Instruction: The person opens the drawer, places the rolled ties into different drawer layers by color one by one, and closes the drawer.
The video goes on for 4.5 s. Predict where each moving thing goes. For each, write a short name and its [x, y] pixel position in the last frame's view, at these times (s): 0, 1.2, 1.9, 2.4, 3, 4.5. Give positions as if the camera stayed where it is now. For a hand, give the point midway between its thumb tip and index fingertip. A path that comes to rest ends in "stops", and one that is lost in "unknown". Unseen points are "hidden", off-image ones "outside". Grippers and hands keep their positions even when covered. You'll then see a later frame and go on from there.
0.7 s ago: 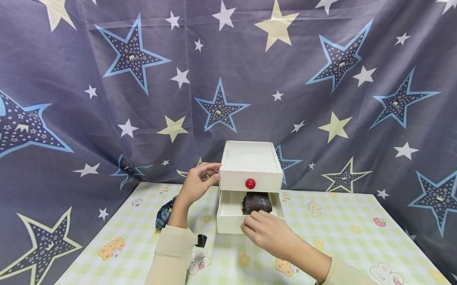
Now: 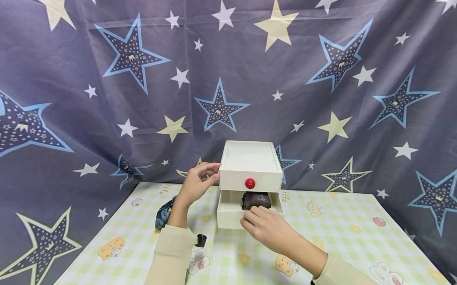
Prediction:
white drawer with red knob: [241, 215] [241, 209] [241, 207] [242, 203] [242, 202] [244, 198]
right hand: [240, 221] [240, 214] [240, 211] [240, 207] [241, 205] [241, 202]

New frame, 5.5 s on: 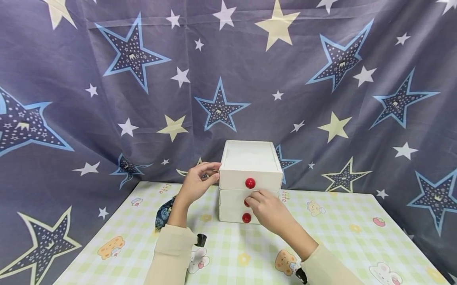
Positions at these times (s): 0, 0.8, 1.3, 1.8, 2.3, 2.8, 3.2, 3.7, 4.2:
left hand: [216, 169] [216, 169] [216, 169] [215, 169] [216, 169] [216, 169] [215, 177] [211, 200] [213, 212]
right hand: [244, 201] [266, 175] [273, 169] [272, 172] stops

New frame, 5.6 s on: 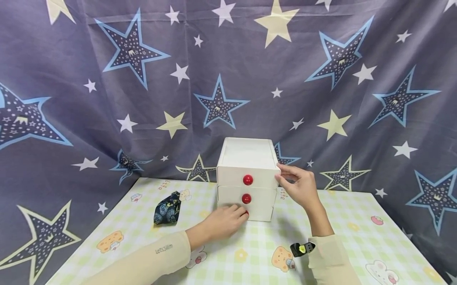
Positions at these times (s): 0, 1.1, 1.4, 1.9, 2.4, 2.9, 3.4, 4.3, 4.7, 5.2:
white drawer with red knob: [246, 212] [246, 212] [246, 212] [246, 214] [246, 215] [245, 217] [246, 219] [246, 220] stops
left hand: [238, 217] [243, 219] [243, 219] [243, 220] [242, 223] [243, 228] [244, 231] [244, 236] [244, 238] [245, 240]

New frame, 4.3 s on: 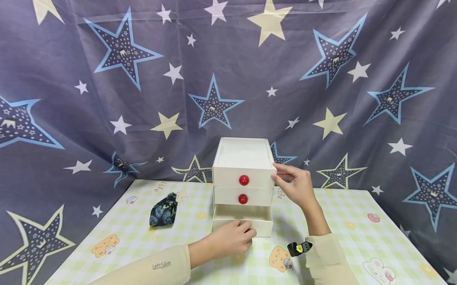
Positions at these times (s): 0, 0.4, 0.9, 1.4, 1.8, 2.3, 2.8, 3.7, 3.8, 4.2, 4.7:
white drawer with red knob: [243, 221] [242, 222] [242, 223] [242, 223] [242, 223] [243, 224] [243, 225] [243, 229] [243, 229] [243, 231] [243, 234]
left hand: [241, 236] [241, 239] [242, 240] [241, 240] [241, 240] [241, 242] [242, 245] [243, 253] [243, 253] [245, 256] [243, 266]

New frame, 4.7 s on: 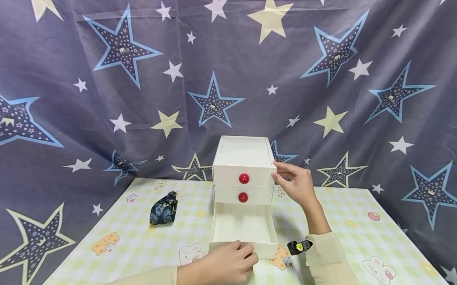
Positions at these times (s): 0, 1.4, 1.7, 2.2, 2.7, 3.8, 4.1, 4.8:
left hand: [243, 264] [240, 259] [232, 243] [214, 221] [193, 210] [170, 208] [169, 211] [167, 208]

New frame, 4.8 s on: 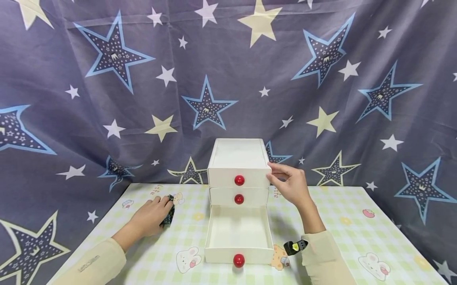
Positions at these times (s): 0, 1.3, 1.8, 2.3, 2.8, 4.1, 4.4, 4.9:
rolled blue patterned tie: [166, 213] [166, 197] [175, 194] [194, 198] [212, 204] [231, 224] [231, 224] [235, 226]
left hand: [163, 212] [162, 196] [170, 192] [188, 195] [204, 200] [227, 221] stops

